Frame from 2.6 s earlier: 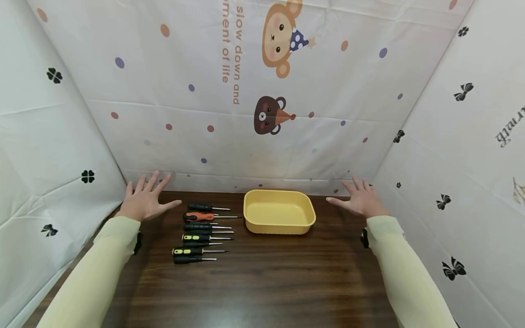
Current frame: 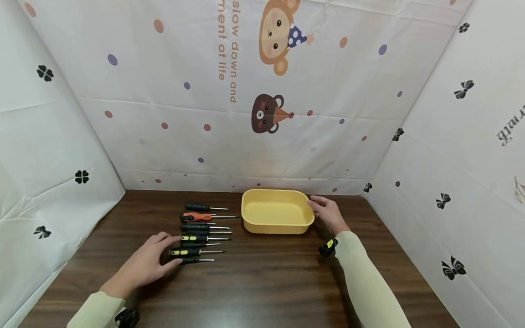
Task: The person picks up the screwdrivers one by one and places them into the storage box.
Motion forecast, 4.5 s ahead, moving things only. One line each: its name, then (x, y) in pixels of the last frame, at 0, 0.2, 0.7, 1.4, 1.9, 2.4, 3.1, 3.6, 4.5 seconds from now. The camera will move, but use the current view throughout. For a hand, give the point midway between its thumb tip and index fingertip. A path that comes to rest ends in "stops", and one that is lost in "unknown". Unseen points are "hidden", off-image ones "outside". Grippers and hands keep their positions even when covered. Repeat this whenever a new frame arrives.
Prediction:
left hand: (181, 252) (180, 254) (178, 255) (175, 259) (172, 263) (176, 264) stops

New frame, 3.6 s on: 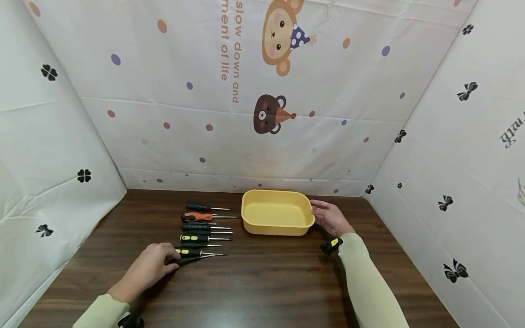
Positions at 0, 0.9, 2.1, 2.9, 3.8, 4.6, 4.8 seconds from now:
small black screwdriver: (194, 259) (193, 260) (211, 233) (221, 221) (236, 207) (256, 201) (260, 200)
left hand: (178, 268) (180, 267) (201, 235) (212, 223) (229, 208) (249, 200) (254, 200)

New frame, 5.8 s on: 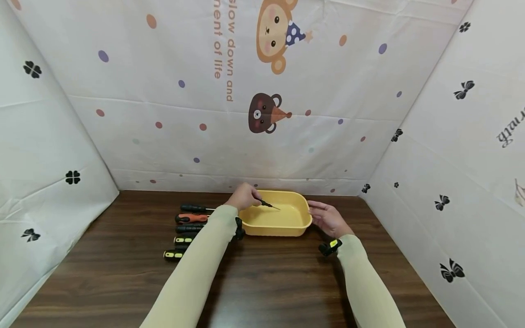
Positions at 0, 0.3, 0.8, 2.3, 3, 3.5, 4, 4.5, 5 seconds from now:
left hand: (262, 204) (264, 205) (261, 208) (260, 205) (257, 207) (240, 220) (217, 236) (193, 242) (184, 248)

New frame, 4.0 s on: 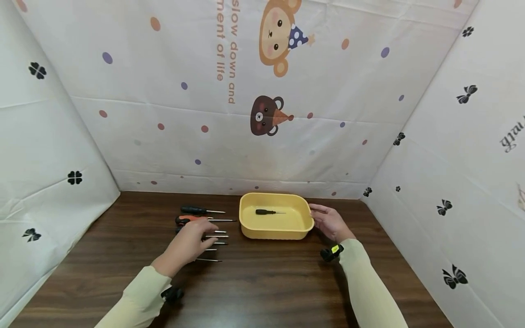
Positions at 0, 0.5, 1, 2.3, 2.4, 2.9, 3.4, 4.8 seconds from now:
black and yellow screwdriver: (199, 260) (199, 260) (199, 260) (191, 259) (191, 259) (190, 259) (192, 255) (235, 216)
left hand: (218, 238) (194, 244) (184, 250) (176, 260) (177, 260) (177, 262) (179, 256) (225, 216)

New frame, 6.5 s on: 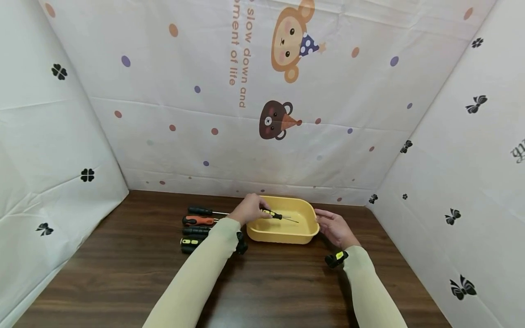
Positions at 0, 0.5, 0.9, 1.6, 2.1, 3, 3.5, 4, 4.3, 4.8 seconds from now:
left hand: (274, 217) (273, 220) (269, 223) (267, 221) (266, 220) (265, 215) (265, 218) (264, 213) (258, 218) (237, 229)

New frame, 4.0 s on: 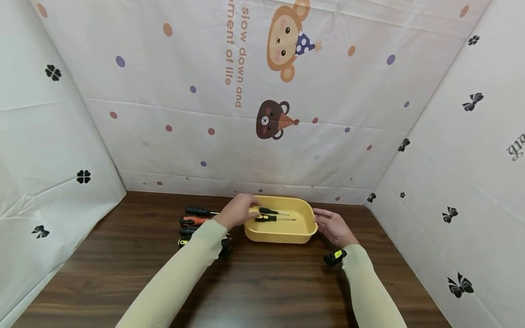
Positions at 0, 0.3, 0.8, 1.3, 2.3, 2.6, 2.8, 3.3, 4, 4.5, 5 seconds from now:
small black screwdriver: (193, 251) (193, 251) (193, 251) (193, 251) (193, 251) (193, 251) (200, 250) (203, 248) (204, 250) (210, 248) (222, 234)
left hand: (262, 213) (256, 218) (234, 230) (212, 238) (188, 249) (188, 250) (187, 252) (187, 254) (188, 260) (194, 255) (206, 239)

